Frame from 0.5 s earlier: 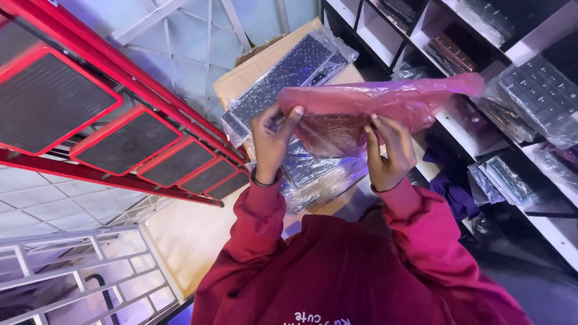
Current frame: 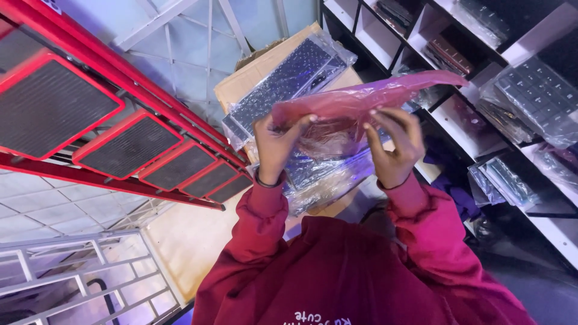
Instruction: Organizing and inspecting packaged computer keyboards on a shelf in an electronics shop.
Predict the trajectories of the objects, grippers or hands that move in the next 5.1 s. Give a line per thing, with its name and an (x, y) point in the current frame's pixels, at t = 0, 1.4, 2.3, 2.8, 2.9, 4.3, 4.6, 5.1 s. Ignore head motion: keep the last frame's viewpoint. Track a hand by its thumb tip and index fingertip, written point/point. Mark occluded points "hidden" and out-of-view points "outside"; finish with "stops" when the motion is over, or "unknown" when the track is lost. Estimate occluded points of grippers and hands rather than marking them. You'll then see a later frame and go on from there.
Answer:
keyboard in pink plastic sleeve: (348, 113) (331, 115) (360, 141) (375, 141) (376, 140) (375, 130) (374, 131) (358, 139)
left hand: (314, 120)/(303, 112) (262, 118)/(263, 145) (277, 120)/(276, 126) (323, 147)/(312, 131) (325, 147)/(315, 133) (321, 148)/(310, 137) (317, 146)/(306, 139) (302, 143)/(294, 136)
right hand: (366, 121)/(377, 111) (379, 56)/(386, 58) (321, 151)/(314, 144) (335, 146)/(324, 139) (336, 144)/(326, 138) (451, 99)/(483, 72) (448, 127)/(462, 105) (392, 125)/(398, 127)

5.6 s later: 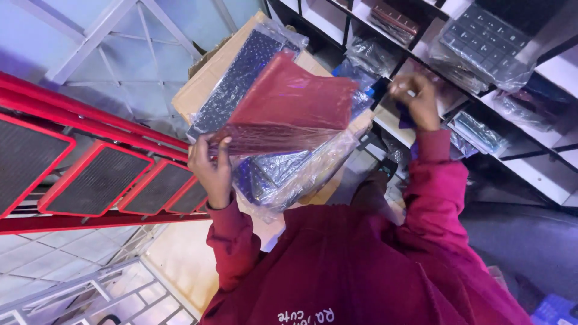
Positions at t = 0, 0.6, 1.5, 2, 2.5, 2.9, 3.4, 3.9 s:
keyboard in pink plastic sleeve: (291, 113) (289, 105) (305, 119) (307, 130) (310, 134) (311, 133) (309, 133) (299, 121)
left hand: (227, 138)/(219, 140) (224, 145)/(222, 144) (244, 157)/(249, 166) (248, 163)/(253, 170) (253, 164)/(243, 165) (262, 168)/(263, 159) (256, 165)/(259, 158) (251, 153)/(250, 154)
right hand: (389, 90)/(392, 78) (351, 108)/(352, 99) (349, 115)/(362, 98) (310, 149)/(307, 132) (283, 163)/(273, 161) (290, 159)/(279, 157) (358, 120)/(359, 109) (350, 98)/(350, 93)

